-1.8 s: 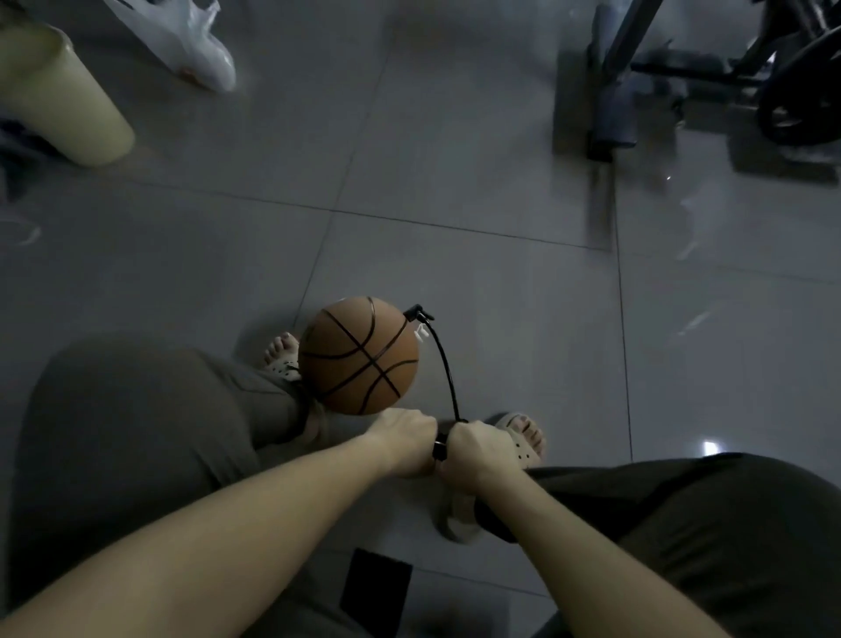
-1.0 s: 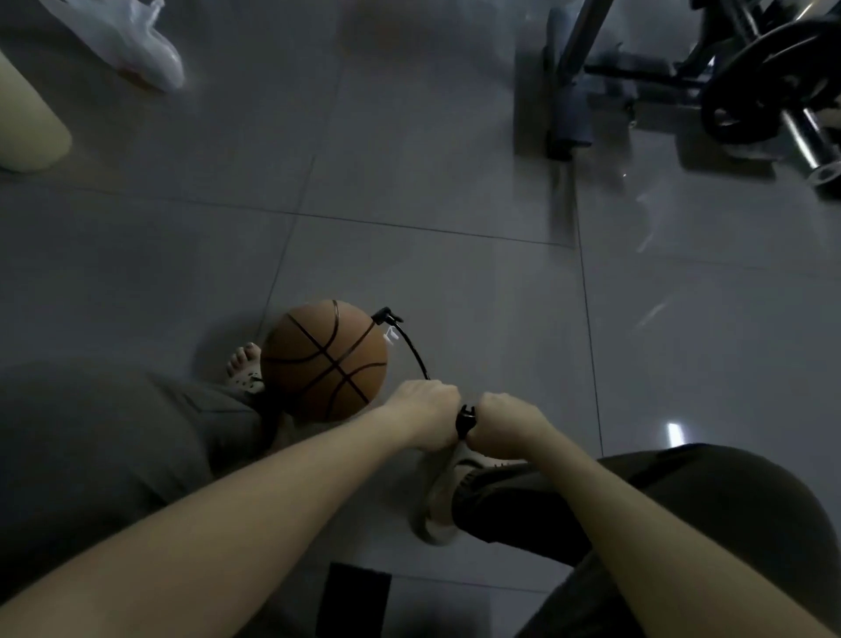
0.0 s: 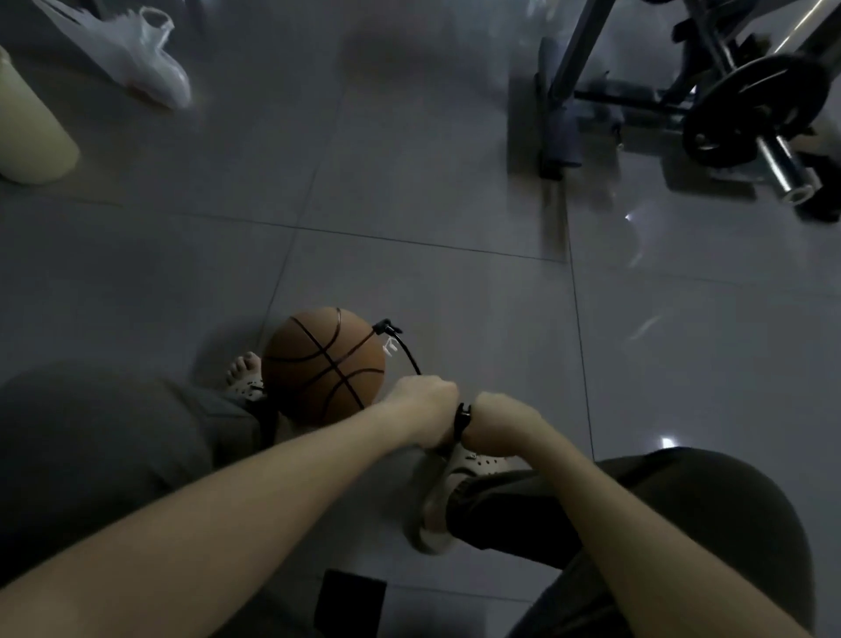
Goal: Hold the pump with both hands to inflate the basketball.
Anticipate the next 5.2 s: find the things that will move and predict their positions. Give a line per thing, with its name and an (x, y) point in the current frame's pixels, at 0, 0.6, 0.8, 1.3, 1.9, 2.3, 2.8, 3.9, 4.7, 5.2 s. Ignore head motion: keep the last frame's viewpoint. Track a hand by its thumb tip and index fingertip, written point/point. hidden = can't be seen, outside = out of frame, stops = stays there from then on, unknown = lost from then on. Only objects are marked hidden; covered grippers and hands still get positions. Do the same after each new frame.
black hand air pump with hose: (461, 421) (468, 433) (482, 386) (457, 447) (475, 395) (459, 439) (471, 401) (474, 396) (455, 451) (474, 408)
left hand: (446, 422)/(442, 412) (443, 442)/(437, 438) (466, 381)/(455, 380) (445, 447)/(438, 441) (459, 397)/(447, 398) (447, 445)/(442, 439) (456, 403)/(442, 403) (456, 400)/(444, 397) (443, 457)/(436, 455) (460, 405)/(450, 403)
right hand: (464, 431)/(479, 435) (474, 457)/(485, 456) (500, 397)/(510, 399) (460, 454)/(467, 449) (492, 412)/(504, 416) (456, 447)/(473, 445) (487, 421)/(497, 422) (482, 405)/(496, 412) (457, 462)/(468, 460) (474, 419)/(489, 423)

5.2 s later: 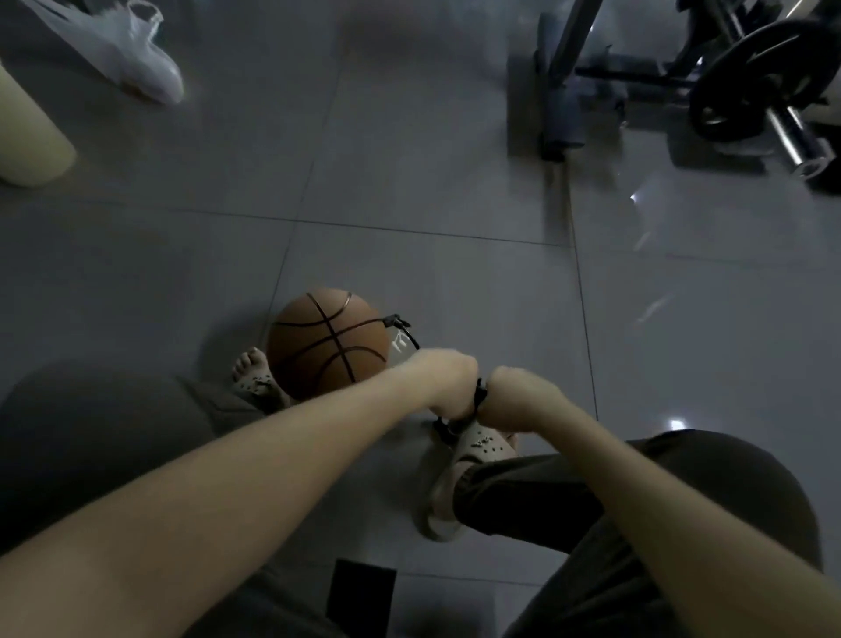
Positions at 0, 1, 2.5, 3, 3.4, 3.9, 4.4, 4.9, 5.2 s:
black hand air pump with hose: (477, 399) (482, 380) (467, 414) (477, 403) (478, 401) (454, 454) (479, 392) (467, 420) (468, 421)
left hand: (463, 396)/(453, 394) (470, 376)/(459, 376) (460, 416)/(449, 413) (458, 414)/(445, 410) (464, 401)/(454, 401) (443, 463)/(439, 457) (463, 395)/(451, 393) (457, 420)/(450, 419) (451, 429)/(441, 427)
right hand: (478, 409)/(493, 413) (500, 395)/(510, 397) (473, 417)/(484, 420) (482, 426)/(499, 429) (480, 411)/(497, 415) (460, 467)/(472, 446) (480, 411)/(500, 414) (467, 424)/(481, 424) (475, 443)/(490, 447)

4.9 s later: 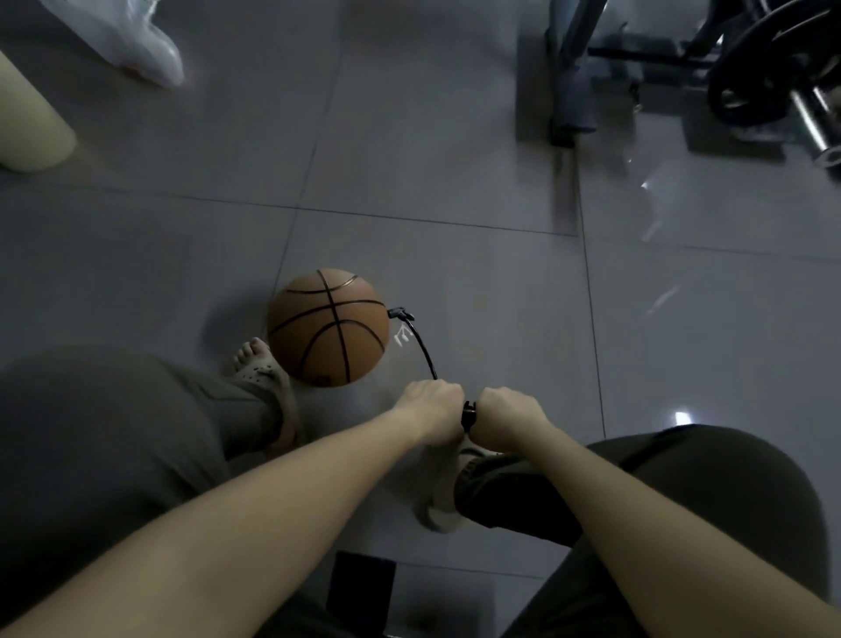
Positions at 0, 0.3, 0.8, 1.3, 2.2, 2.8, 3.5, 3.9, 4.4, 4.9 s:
black hand air pump with hose: (469, 416) (470, 419) (482, 393) (464, 435) (460, 444) (481, 381) (475, 399) (481, 382) (458, 423) (480, 391)
left hand: (459, 416)/(452, 414) (452, 426)/(441, 425) (467, 393)/(457, 387) (445, 443)/(436, 440) (448, 444)/(443, 440) (470, 378)/(459, 376) (456, 401)/(437, 399) (470, 383)/(460, 379) (442, 431)/(428, 428) (465, 391)/(457, 387)
right hand: (469, 420)/(484, 419) (477, 441)/(492, 445) (481, 404)/(498, 405) (469, 454)/(481, 452) (465, 453)/(473, 448) (492, 396)/(502, 401) (479, 418)/(497, 424) (480, 393)/(500, 396) (455, 436)/(474, 435) (480, 396)/(499, 401)

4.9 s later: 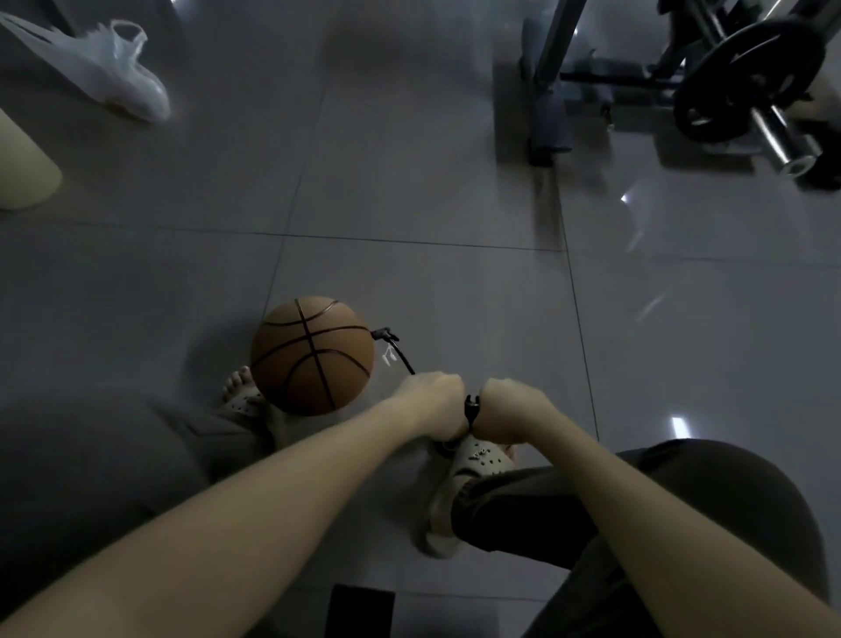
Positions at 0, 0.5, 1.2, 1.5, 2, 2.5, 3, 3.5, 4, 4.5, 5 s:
black hand air pump with hose: (470, 412) (460, 443) (467, 416) (462, 426) (471, 399) (463, 423) (476, 395) (465, 422) (472, 390) (464, 421) (471, 402)
left hand: (455, 412)/(447, 409) (442, 453)/(430, 451) (456, 422)/(446, 415) (455, 433)/(444, 424) (461, 404)/(446, 402) (454, 425)/(446, 418) (461, 398)/(448, 393) (453, 425)/(446, 419) (457, 390)/(440, 387) (459, 423)/(447, 415) (455, 411)/(441, 406)
right hand: (471, 416)/(489, 420) (468, 463)/(478, 467) (470, 425)/(484, 429) (464, 438)/(476, 435) (480, 416)/(494, 416) (467, 427)/(477, 427) (497, 410)/(504, 410) (471, 430)/(482, 432) (484, 405)/(500, 406) (470, 429)/(482, 431) (482, 423)/(495, 422)

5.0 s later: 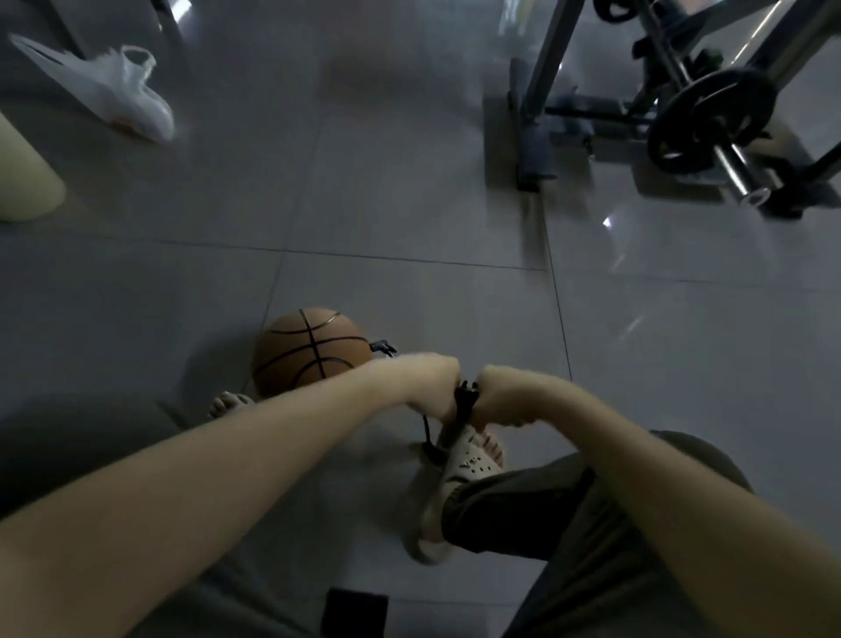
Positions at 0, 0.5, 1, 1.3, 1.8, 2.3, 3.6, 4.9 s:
black hand air pump with hose: (463, 405) (460, 427) (452, 423) (471, 391) (455, 431) (471, 391) (462, 411) (459, 427)
left hand: (448, 413)/(435, 409) (449, 423)/(440, 418) (443, 427)/(433, 420) (454, 391)/(444, 390) (447, 431)/(437, 427) (454, 394)/(442, 389) (450, 418)/(441, 415) (451, 425)/(440, 418)
right hand: (473, 425)/(485, 424) (462, 427)/(475, 431) (457, 433)/(473, 429) (482, 400)/(491, 405) (461, 435)/(470, 432) (490, 403)/(497, 405) (480, 429)/(488, 428) (466, 430)/(478, 431)

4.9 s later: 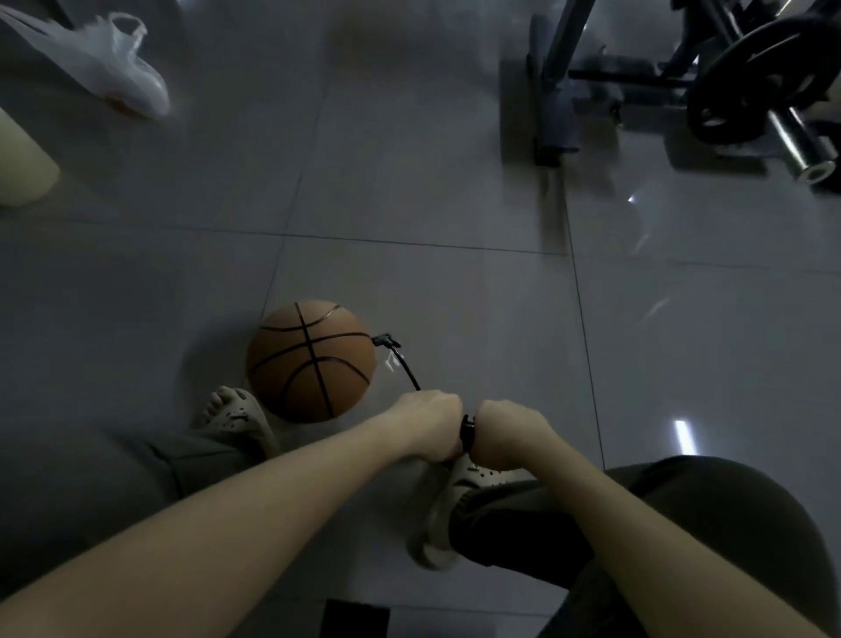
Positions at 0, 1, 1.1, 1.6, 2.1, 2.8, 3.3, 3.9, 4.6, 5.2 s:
black hand air pump with hose: (468, 433) (461, 446) (461, 446) (461, 446) (461, 446) (461, 446) (467, 422) (472, 411) (460, 429) (471, 409)
left hand: (458, 436)/(446, 429) (324, 366)/(306, 370) (299, 371)/(275, 363) (299, 354)/(254, 329) (299, 353)/(253, 329) (334, 347)/(314, 330) (472, 463)/(446, 447) (463, 420)/(449, 411) (452, 447)/(439, 440) (459, 416)/(445, 412)
right hand: (475, 441)/(488, 444) (368, 391)/(385, 368) (334, 368)/(345, 363) (306, 346)/(338, 324) (308, 349)/(338, 326) (467, 354)/(447, 365) (481, 450)/(506, 430) (487, 443)/(499, 441) (467, 471)/(487, 466) (487, 437)/(497, 436)

